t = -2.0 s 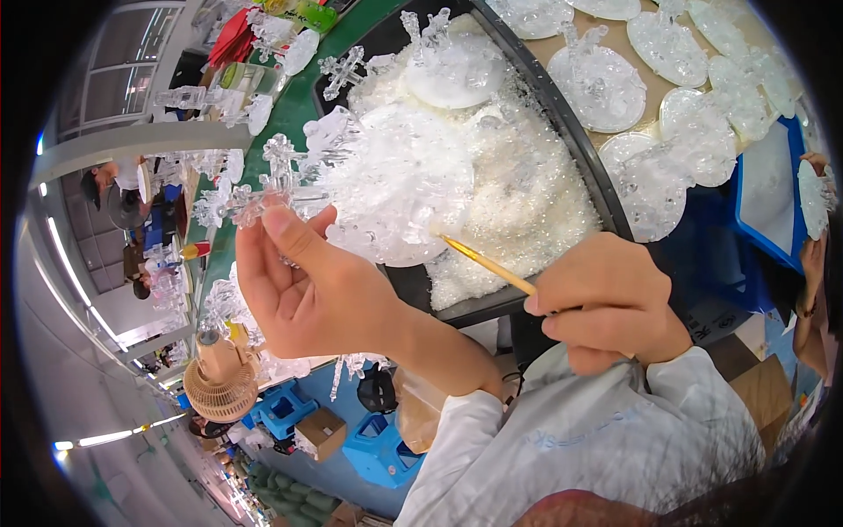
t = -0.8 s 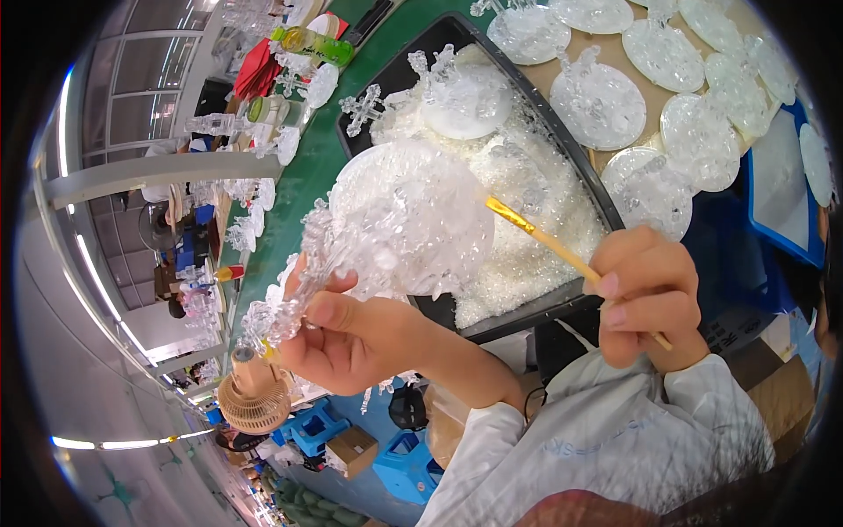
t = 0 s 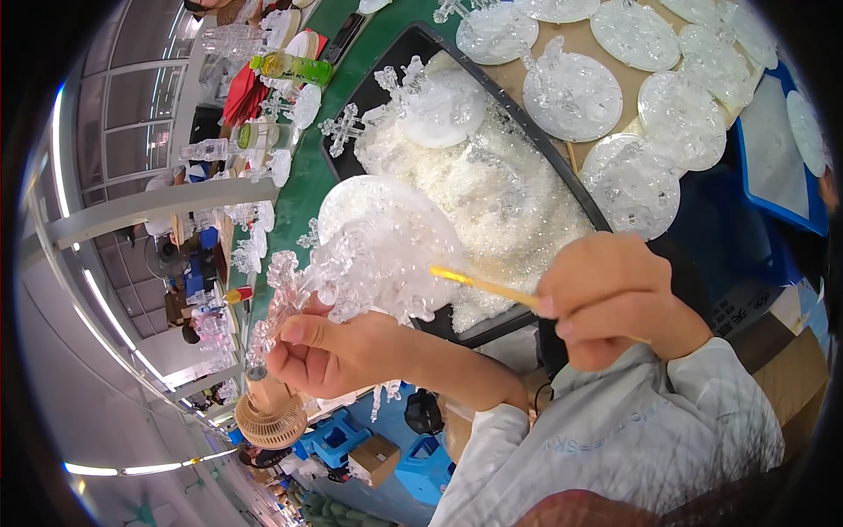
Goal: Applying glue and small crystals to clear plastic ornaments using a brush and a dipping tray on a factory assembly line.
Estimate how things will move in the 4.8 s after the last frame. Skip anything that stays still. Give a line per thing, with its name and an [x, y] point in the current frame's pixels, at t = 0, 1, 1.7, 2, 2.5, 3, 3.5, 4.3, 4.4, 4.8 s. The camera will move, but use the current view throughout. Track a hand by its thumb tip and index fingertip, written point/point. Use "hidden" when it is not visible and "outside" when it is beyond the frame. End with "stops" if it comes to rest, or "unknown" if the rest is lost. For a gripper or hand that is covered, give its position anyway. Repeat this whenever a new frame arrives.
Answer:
clear cross ornament with round base: [369, 253] outside outside outside stops
yellow wooden-handled brush: [514, 295] [775, 306] [791, 231] [791, 215] [686, 116] [539, 53] [572, 74] hidden hidden hidden
clear cross ornament with round base: [437, 103] [437, 103] [437, 103] [437, 103] [437, 103] [452, 98] [461, 142] [471, 132] stops
right hand: [558, 316]/[565, 321] [769, 321]/[775, 396] [811, 230]/[805, 238] [815, 209]/[815, 211] [547, 174]/[498, 175] [532, 158]/[529, 151] [494, 195]/[501, 166] [434, 101]/[487, 108] stops

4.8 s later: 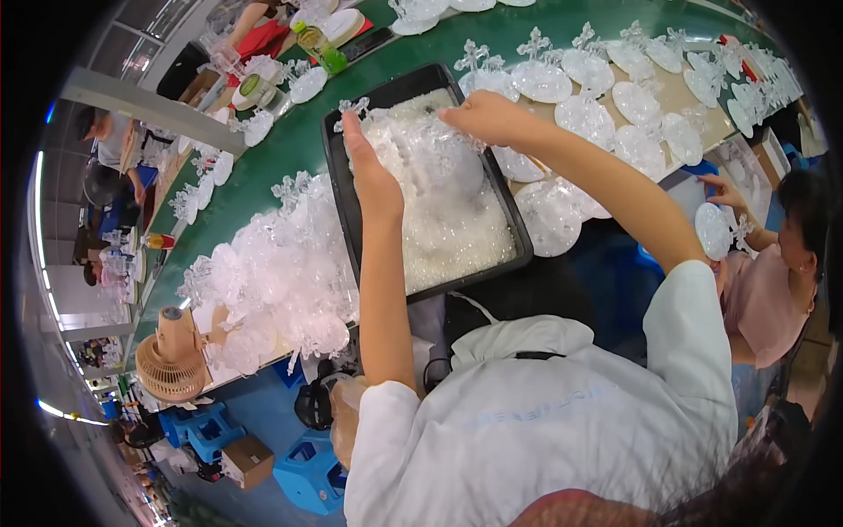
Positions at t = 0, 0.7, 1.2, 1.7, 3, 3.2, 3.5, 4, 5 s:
clear cross ornament with round base: [444, 154] [436, 160] [412, 166] [362, 185] [355, 173] [346, 176] [355, 172] [362, 169] [380, 172]
left hand: [359, 135]/[367, 115] [339, 140]/[345, 112] [332, 138]/[343, 104] [300, 195]/[294, 145] [300, 161]/[301, 117] [277, 158]/[298, 125] [293, 146]/[321, 124] [284, 174]/[271, 124] [298, 206]/[286, 157]
right hand: [436, 117]/[464, 138] [427, 107]/[462, 141] [406, 110]/[435, 140] [381, 139]/[414, 148] [372, 112]/[406, 130] [377, 167]/[362, 117] [411, 157]/[371, 135] [407, 138]/[381, 126] [423, 135]/[401, 128]

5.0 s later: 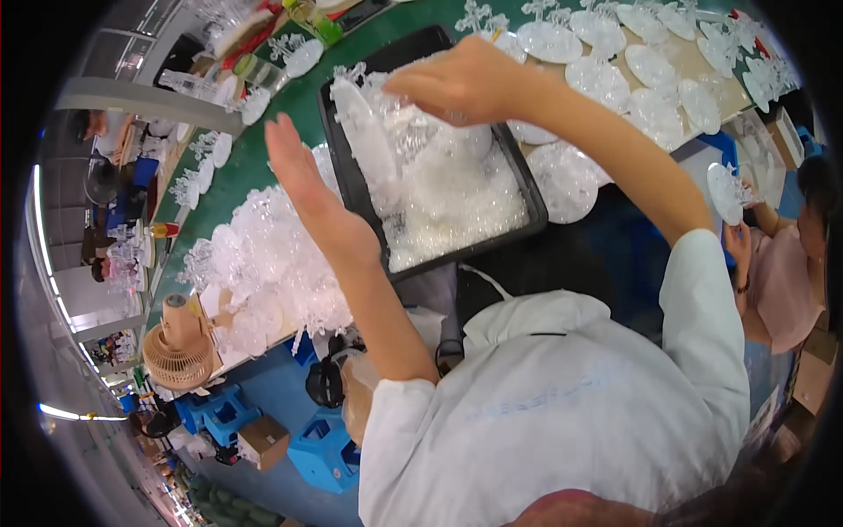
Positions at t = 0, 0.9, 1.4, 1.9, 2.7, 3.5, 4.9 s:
yellow wooden-handled brush: [494, 37] hidden hidden hidden hidden [486, 27] [450, 3]
clear cross ornament with round base: [379, 137] [416, 73] [405, 71] [415, 64] [418, 97] [373, 113] [406, 114]
left hand: [284, 176]/[274, 127] [461, 162]/[416, 131] [405, 115]/[394, 108] [446, 149]/[461, 142] [365, 134]/[360, 135] [305, 103]/[322, 70] [368, 91]/[362, 89]
right hand: [423, 95]/[399, 88] [475, 65]/[458, 45] [456, 62]/[446, 45] [465, 60]/[453, 41] [453, 75]/[443, 64] [423, 80]/[401, 75] [379, 64]/[373, 59]

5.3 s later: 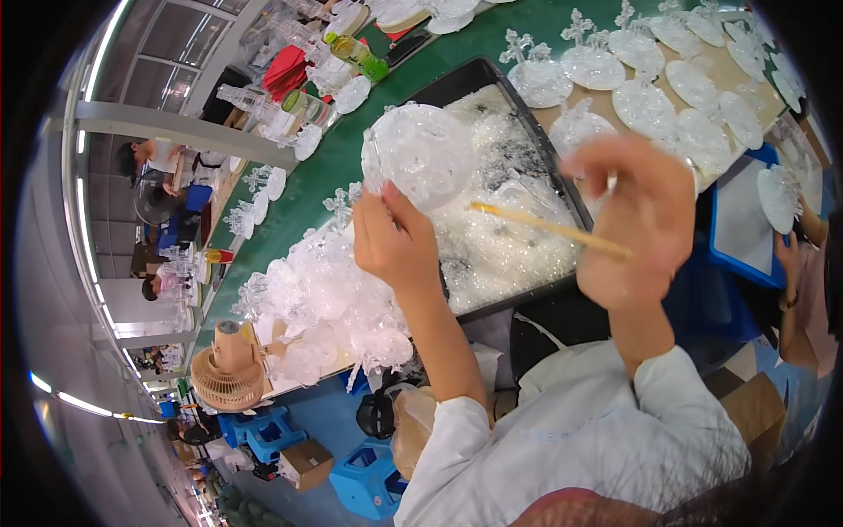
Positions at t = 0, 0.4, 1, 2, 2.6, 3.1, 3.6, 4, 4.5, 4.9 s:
yellow wooden-handled brush: [551, 228] [507, 211] [496, 223] [495, 213] [496, 229] [487, 217] [480, 222] [496, 233] [494, 232] [525, 236]
clear cross ornament with round base: [416, 161] [420, 157] [426, 155] [428, 158] [432, 157] [439, 160] [437, 162] [430, 163] stops
left hand: [388, 183]/[384, 181] [406, 208]/[381, 204] [416, 221]/[378, 217] [407, 225]/[406, 241] [405, 223]/[405, 231] [417, 232]/[383, 229] [416, 227]/[394, 232] [402, 226]/[400, 238] [397, 226]/[400, 238] [381, 221]/[390, 233]
right hand: [667, 252]/[592, 138] [520, 251]/[531, 236] [518, 260]/[522, 242] [515, 268]/[527, 250] [510, 275]/[523, 258] [501, 262]/[517, 244] [507, 271]/[520, 253] [511, 275]/[527, 263] [511, 270]/[527, 253] [540, 267]/[557, 262]

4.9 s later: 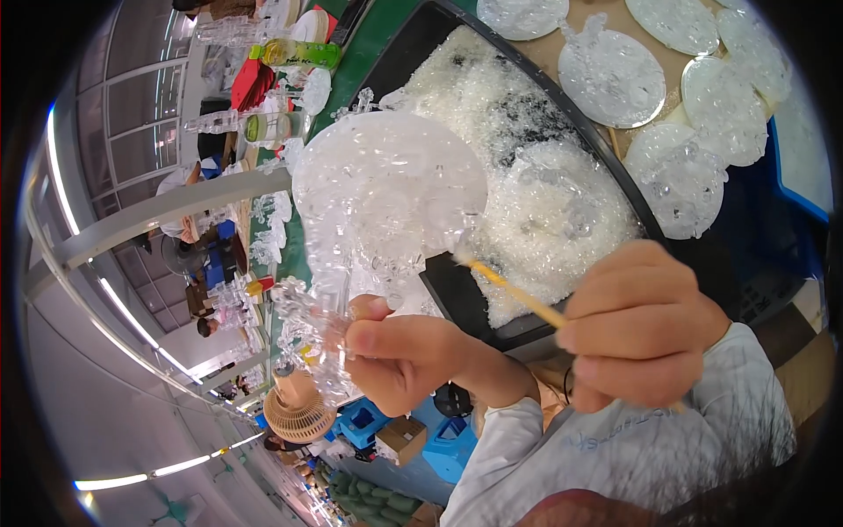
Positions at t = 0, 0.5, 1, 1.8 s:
yellow wooden-handled brush: [543, 311] [519, 296] [518, 303] [548, 294]
clear cross ornament with round base: [382, 213] [372, 214] [363, 219] [347, 246]
left hand: [343, 339]/[372, 315] [314, 333]/[341, 308] [307, 339]/[345, 316] [311, 368]/[320, 337]
right hand: [568, 356]/[590, 357] [554, 345]/[571, 345] [554, 353]/[572, 351] [585, 349]/[601, 347]

